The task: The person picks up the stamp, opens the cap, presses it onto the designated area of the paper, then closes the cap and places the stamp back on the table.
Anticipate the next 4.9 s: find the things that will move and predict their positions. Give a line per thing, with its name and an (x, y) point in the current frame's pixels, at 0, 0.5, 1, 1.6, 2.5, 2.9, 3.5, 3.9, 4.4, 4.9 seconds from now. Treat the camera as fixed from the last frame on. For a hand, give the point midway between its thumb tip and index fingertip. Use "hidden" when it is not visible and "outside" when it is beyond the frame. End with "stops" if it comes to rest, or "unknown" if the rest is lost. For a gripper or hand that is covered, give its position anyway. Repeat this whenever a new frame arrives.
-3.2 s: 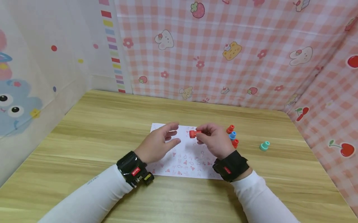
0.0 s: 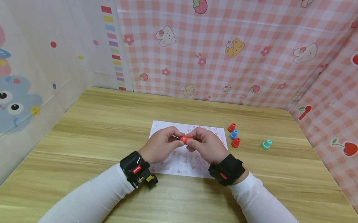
red stamp: (187, 140) (187, 140) (189, 138) (193, 129) (189, 135) (189, 136) stops
red stamp cap: (182, 140) (182, 140) (181, 135) (169, 126) stops
left hand: (184, 139) (184, 139) (181, 136) (172, 128) stops
right hand: (185, 139) (185, 139) (187, 137) (192, 127) (187, 132) stops

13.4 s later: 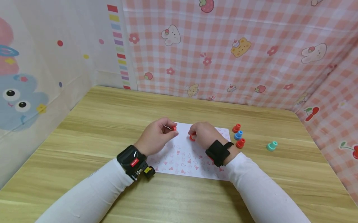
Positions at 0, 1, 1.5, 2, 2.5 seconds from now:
red stamp: (192, 138) (191, 131) (188, 134) (188, 138) (229, 120)
red stamp cap: (175, 129) (179, 131) (182, 133) (185, 137) (226, 120)
left hand: (177, 129) (181, 131) (183, 135) (187, 138) (177, 124)
right hand: (190, 135) (192, 130) (188, 133) (188, 136) (227, 119)

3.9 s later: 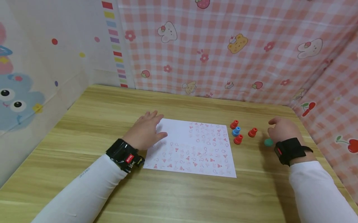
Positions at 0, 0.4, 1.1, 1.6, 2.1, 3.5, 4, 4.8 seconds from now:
mint green stamp: (268, 142) (268, 142) (256, 131) (246, 121) (207, 129) (185, 136) stops
mint green stamp cap: hidden hidden hidden (242, 122) (204, 130) (182, 136) stops
right hand: (263, 124) (262, 132) (261, 132) (240, 118) (205, 127) (185, 135) stops

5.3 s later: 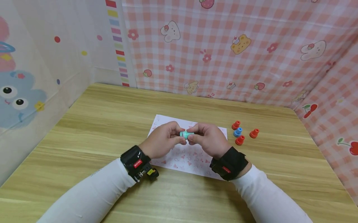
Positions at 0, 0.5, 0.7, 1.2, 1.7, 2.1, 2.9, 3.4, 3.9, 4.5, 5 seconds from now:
mint green stamp cap: (181, 134) (177, 130) (173, 125) (170, 122) (171, 123) stops
left hand: (184, 137) (178, 131) (175, 127) (173, 124) (173, 125) stops

